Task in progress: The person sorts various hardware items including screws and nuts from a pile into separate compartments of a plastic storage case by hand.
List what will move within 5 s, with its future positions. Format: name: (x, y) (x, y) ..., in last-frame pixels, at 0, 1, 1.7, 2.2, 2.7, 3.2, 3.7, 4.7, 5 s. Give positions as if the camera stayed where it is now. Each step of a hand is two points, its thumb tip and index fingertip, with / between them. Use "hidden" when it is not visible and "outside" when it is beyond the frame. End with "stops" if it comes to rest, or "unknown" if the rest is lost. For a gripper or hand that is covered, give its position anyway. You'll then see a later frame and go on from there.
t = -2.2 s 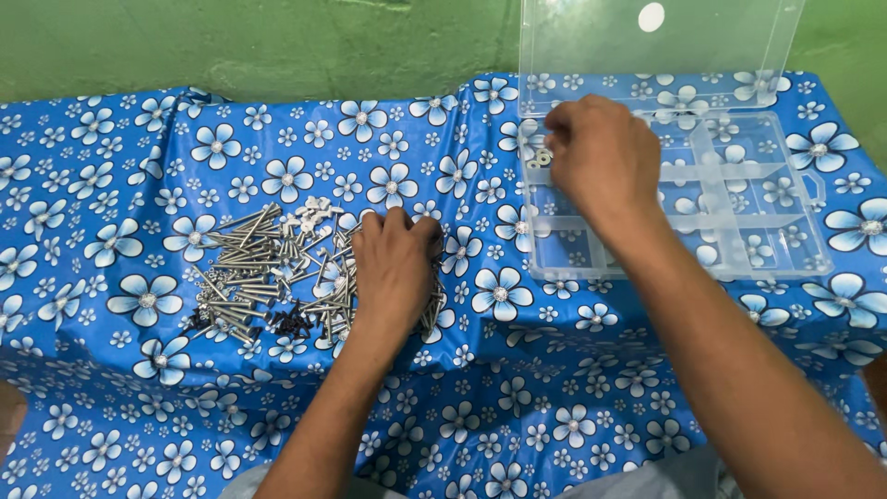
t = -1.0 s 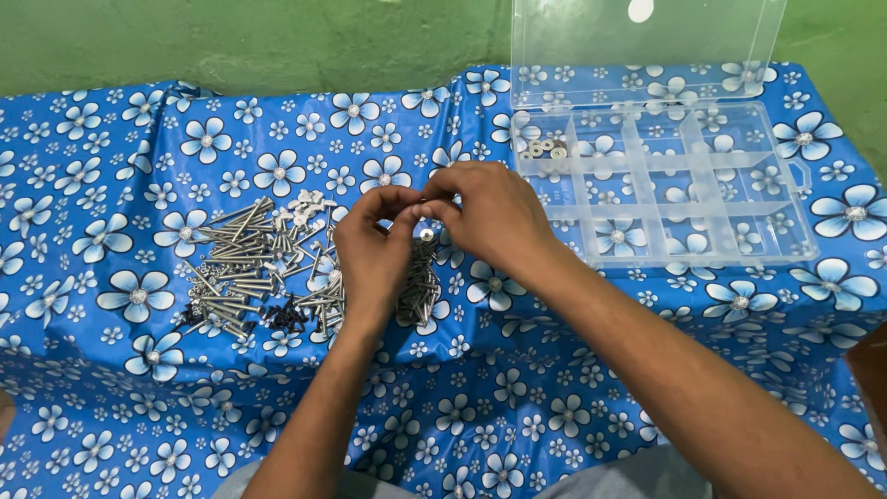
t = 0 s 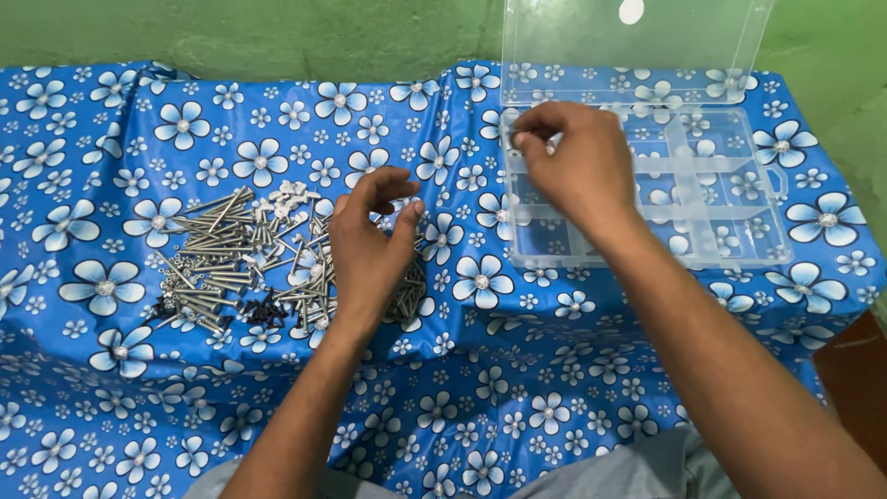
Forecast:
left hand: (422, 207)/(406, 176) (376, 218)/(375, 204) (390, 256)/(389, 237) (390, 245)/(389, 242) (384, 236)/(389, 226) (396, 237)/(399, 226) (389, 232)/(395, 221) (421, 208)/(425, 185) (402, 201)/(410, 181)
right hand: (521, 136)/(516, 128) (446, 197)/(433, 186) (418, 215)/(414, 215) (416, 222)/(415, 214) (419, 218)/(418, 209) (500, 134)/(496, 126) (514, 142)/(500, 130) (514, 142)/(509, 136) (548, 122)/(538, 109)

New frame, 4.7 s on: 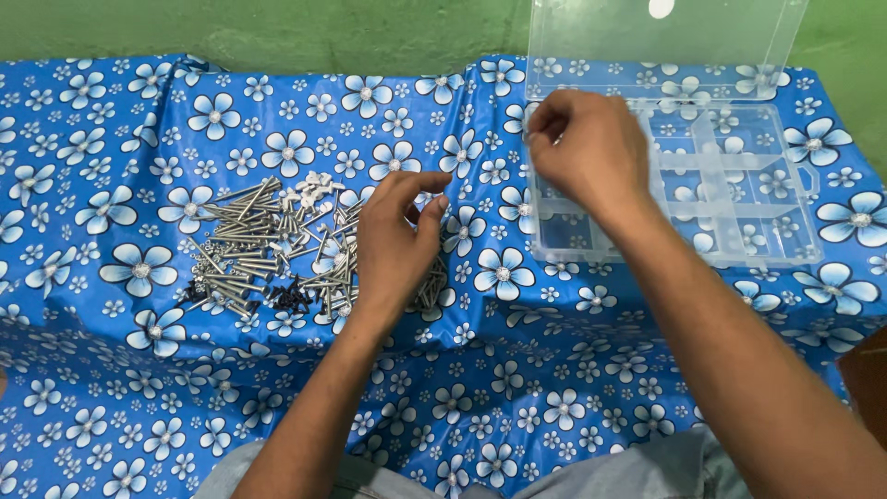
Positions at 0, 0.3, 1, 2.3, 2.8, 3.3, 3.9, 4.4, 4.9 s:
left hand: (444, 201)/(449, 178) (426, 193)/(434, 174) (371, 223)/(363, 195) (412, 219)/(415, 211) (380, 232)/(378, 222) (364, 238)/(373, 227) (404, 201)/(396, 182) (451, 212)/(464, 190) (383, 196)/(397, 177)
right hand: (537, 137)/(533, 131) (572, 119)/(562, 105) (425, 212)/(414, 205) (542, 117)/(538, 112) (525, 133)/(520, 122) (437, 212)/(425, 196) (413, 198)/(416, 190) (528, 133)/(528, 124) (534, 129)/(536, 121)

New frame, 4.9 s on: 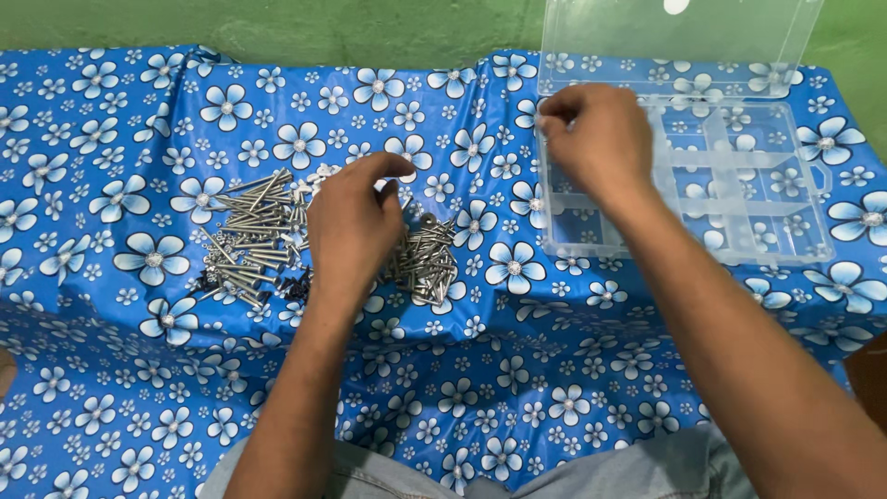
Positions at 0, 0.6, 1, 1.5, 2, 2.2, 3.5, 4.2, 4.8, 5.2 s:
left hand: (391, 187)/(406, 169) (347, 190)/(358, 183) (394, 201)/(395, 190) (433, 208)/(429, 197) (361, 206)/(373, 186) (350, 219)/(363, 207) (280, 202)/(292, 187) (349, 201)/(351, 186) (378, 227)/(373, 224) (392, 225)/(389, 219)
right hand: (543, 122)/(545, 114) (439, 212)/(433, 204) (431, 217)/(428, 206) (542, 125)/(542, 118) (496, 152)/(494, 136) (448, 198)/(440, 184) (375, 215)/(346, 205) (422, 207)/(395, 192) (449, 181)/(436, 183) (463, 236)/(452, 222)

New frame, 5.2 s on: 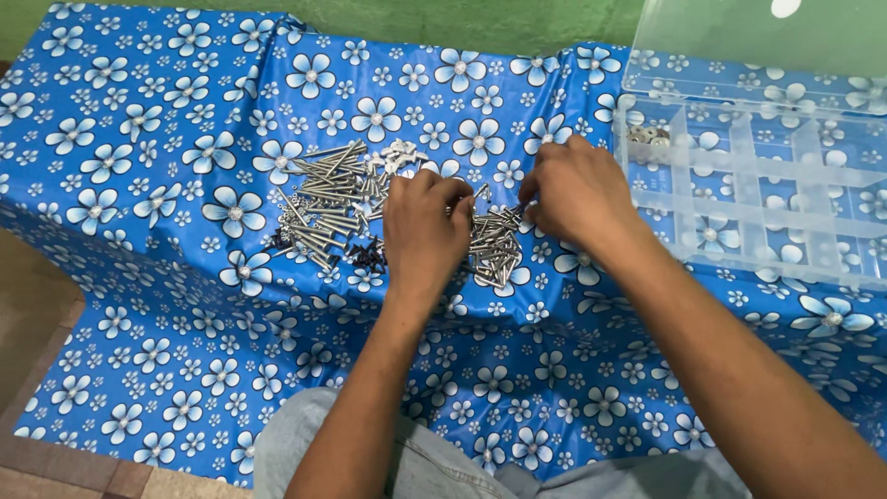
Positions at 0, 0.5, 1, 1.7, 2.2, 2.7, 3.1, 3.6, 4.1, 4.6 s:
left hand: (470, 200)/(468, 194) (495, 211)/(495, 203) (459, 196)/(462, 183) (465, 198)/(468, 188) (458, 197)/(461, 187) (359, 151)/(367, 129) (340, 151)/(343, 134) (382, 208)/(384, 204) (403, 244)/(400, 224) (405, 238)/(401, 232)
right hand: (534, 219)/(525, 204) (519, 203)/(521, 202) (521, 206)/(511, 200) (519, 208)/(513, 205) (519, 197)/(503, 192) (404, 262)/(392, 237) (379, 258)/(377, 248) (401, 243)/(402, 232) (407, 239)/(409, 225) (420, 235)/(413, 214)

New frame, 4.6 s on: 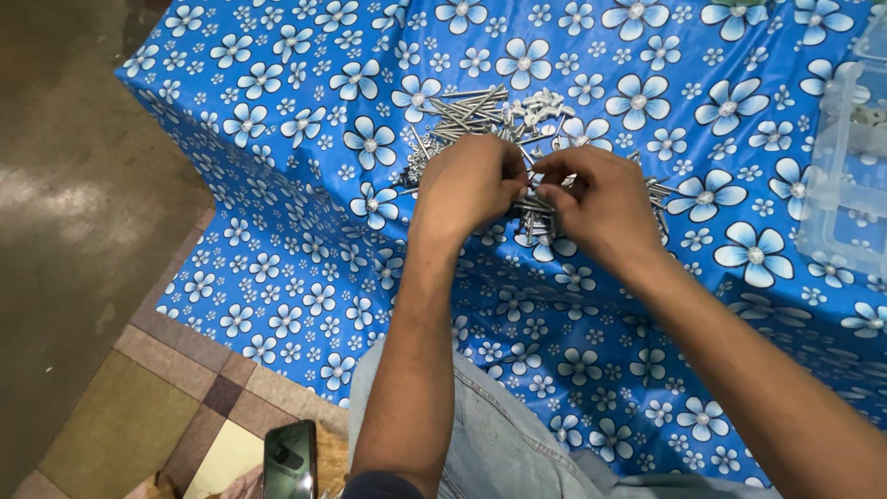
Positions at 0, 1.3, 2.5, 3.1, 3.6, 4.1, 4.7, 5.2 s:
left hand: (521, 191)/(517, 183) (636, 172)/(625, 167) (582, 141)/(576, 143) (524, 129)/(517, 129) (470, 161)/(467, 162) (480, 154)/(480, 153) (505, 177)/(504, 173) (479, 172)/(485, 161)
right hand: (540, 189)/(538, 164) (658, 161)/(654, 136) outside (590, 188)/(599, 167) (549, 208)/(552, 196) (537, 208)/(540, 202) (527, 205)/(529, 192) (496, 223)/(503, 200)

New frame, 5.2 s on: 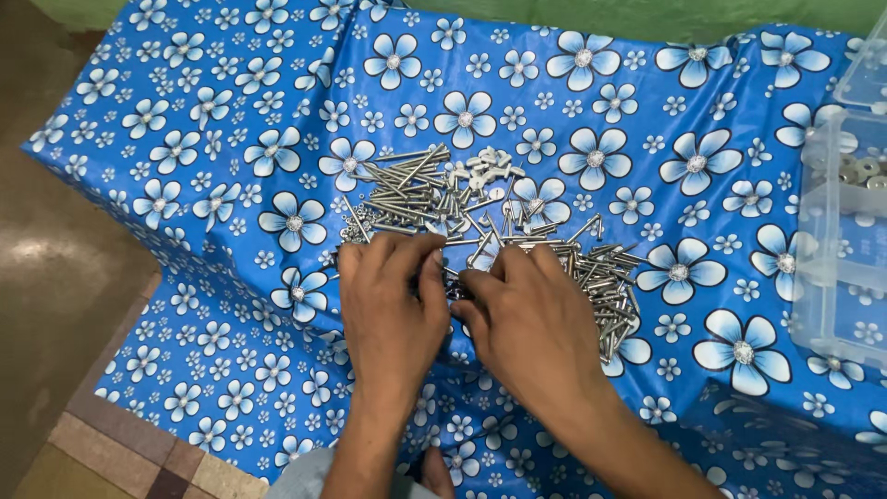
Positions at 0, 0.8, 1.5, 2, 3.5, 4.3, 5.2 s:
left hand: (434, 256)/(439, 242) (431, 239)/(439, 225) (514, 280)/(526, 252) (584, 303)/(601, 276) (426, 247)/(435, 227) (469, 256)/(481, 237) (502, 257)/(511, 231)
right hand: (458, 311)/(466, 283) (460, 308)/(465, 297) (536, 284)/(528, 262) outside (452, 293)/(451, 282) (477, 277)/(485, 271) outside

